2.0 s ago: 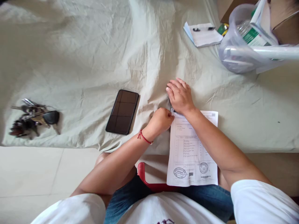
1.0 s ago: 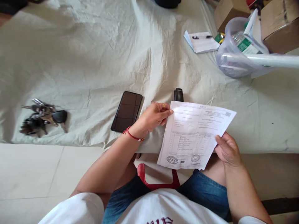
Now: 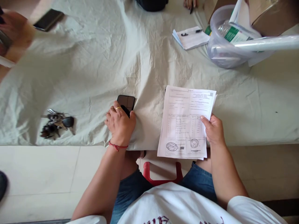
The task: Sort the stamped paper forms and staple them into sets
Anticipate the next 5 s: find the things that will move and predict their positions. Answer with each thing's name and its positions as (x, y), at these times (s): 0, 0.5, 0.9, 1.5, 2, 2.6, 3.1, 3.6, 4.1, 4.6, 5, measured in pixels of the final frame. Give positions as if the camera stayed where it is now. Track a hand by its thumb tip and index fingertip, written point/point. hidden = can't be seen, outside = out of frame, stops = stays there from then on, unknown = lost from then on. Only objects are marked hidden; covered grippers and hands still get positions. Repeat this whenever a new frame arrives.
left hand: (132, 112)/(116, 102) (131, 113)/(119, 102) (129, 113)/(114, 102) (117, 127)/(120, 125) (100, 124)/(101, 120) (107, 123)/(108, 118) (116, 122)/(116, 116) (117, 122)/(117, 116) (117, 121)/(118, 116) (112, 122)/(113, 116) (131, 131)/(135, 132)

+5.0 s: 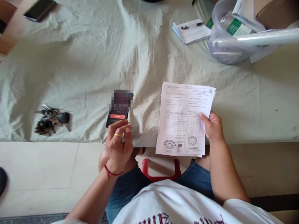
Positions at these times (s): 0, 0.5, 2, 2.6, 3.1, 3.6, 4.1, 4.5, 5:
stack of stamped white paper forms: (185, 119) (186, 120) (195, 115) (187, 116) (191, 116) (191, 115) (185, 116) (188, 115) (195, 112)
left hand: (127, 128)/(132, 129) (164, 112)/(160, 104) (157, 108)/(160, 109) (158, 106)/(158, 109) (154, 104)/(150, 107) (158, 108)/(162, 108) (161, 107)/(153, 113) (158, 104)/(154, 110) (158, 109)/(148, 97)
right hand: (198, 113)/(196, 109) (201, 115)/(199, 110) (210, 113)/(214, 110) (202, 114)/(205, 111) (211, 112)/(215, 110) (208, 112)/(211, 109) (202, 113)/(205, 110) (204, 113)/(207, 111) (215, 111)/(221, 108)

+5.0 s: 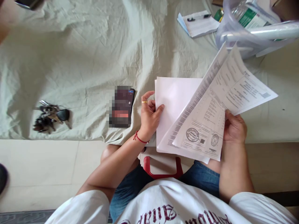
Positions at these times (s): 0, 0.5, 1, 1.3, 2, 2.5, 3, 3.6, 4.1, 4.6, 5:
stack of stamped white paper forms: (204, 110) (201, 113) (197, 114) (194, 114) (205, 112) (203, 111) (198, 112) (206, 109) (196, 116) (189, 117) (188, 117)
left hand: (165, 106)/(154, 94) (164, 104)/(167, 105) (167, 104)/(167, 108) (168, 104)/(158, 109) (166, 100)/(162, 103) (165, 103)/(164, 101) (170, 105)/(164, 109) (166, 100)/(158, 100) (165, 102)/(162, 100) (161, 102)/(162, 103) (165, 102)/(163, 104)
right hand: (225, 110)/(231, 106) (218, 111)/(221, 108) (213, 111)/(216, 109) (212, 112)/(214, 109) (225, 110)/(228, 108) (223, 109)/(226, 107) (217, 110)/(218, 108) (231, 108)/(233, 106) (218, 110)/(218, 109) (209, 111)/(213, 121) (206, 111)/(210, 120)

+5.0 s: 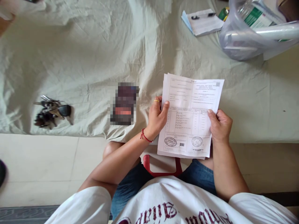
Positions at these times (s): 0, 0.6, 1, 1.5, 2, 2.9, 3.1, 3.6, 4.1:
stack of stamped white paper forms: (189, 116) (188, 116) (196, 106) (255, 72) (226, 80) (216, 68) (209, 63) (215, 64) (221, 68)
left hand: (167, 100)/(165, 102) (169, 100)/(168, 102) (175, 96)/(174, 96) (197, 121)/(187, 107) (188, 121)/(182, 103) (185, 121)/(180, 103) (186, 116)/(177, 103) (183, 113)/(176, 103) (180, 113)/(172, 100)
right hand: (207, 110)/(211, 120) (205, 112)/(217, 103) (204, 122)/(204, 113) (245, 110)/(273, 90) (215, 114)/(221, 96) (202, 118)/(201, 94) (203, 113)/(199, 93) (204, 110)/(201, 96) (198, 110)/(198, 93)

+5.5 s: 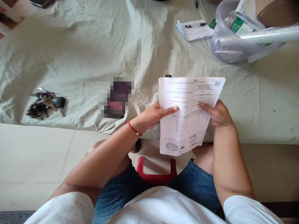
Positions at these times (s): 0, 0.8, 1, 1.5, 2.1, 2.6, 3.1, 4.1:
stack of stamped white paper forms: (188, 113) (189, 123) (189, 124) (190, 137) (190, 136) (191, 135) (186, 133) (184, 133)
left hand: (182, 109)/(182, 104) (167, 105)/(161, 108) (165, 106)/(161, 109) (163, 109)/(158, 113) (160, 105)/(159, 108) (161, 103)/(161, 104) stops
right hand: (198, 103)/(195, 96) (199, 104)/(196, 106) (199, 105)/(196, 107) (202, 107)/(198, 108) (197, 105)/(199, 107) (198, 103)/(200, 105) (215, 97)/(212, 94) (178, 101)/(165, 90)

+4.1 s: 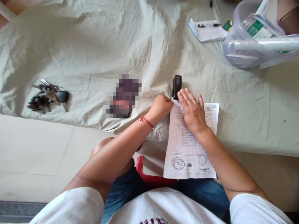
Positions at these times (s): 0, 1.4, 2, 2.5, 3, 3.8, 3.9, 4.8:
stack of stamped white paper forms: (192, 139) (191, 141) (186, 127) (194, 108) (198, 100) (198, 93) (201, 92) (193, 101)
left hand: (170, 105)/(168, 108) (169, 108)/(169, 110) (170, 102)/(166, 106) (164, 87)/(163, 90) (178, 103)/(176, 103) unknown
right hand: (187, 105)/(174, 91) (187, 106)/(175, 92) (226, 91)/(209, 99) (208, 97)/(209, 91) (213, 90)/(215, 83) (223, 86)/(227, 83) (225, 87)/(230, 82) (207, 93)/(212, 86)

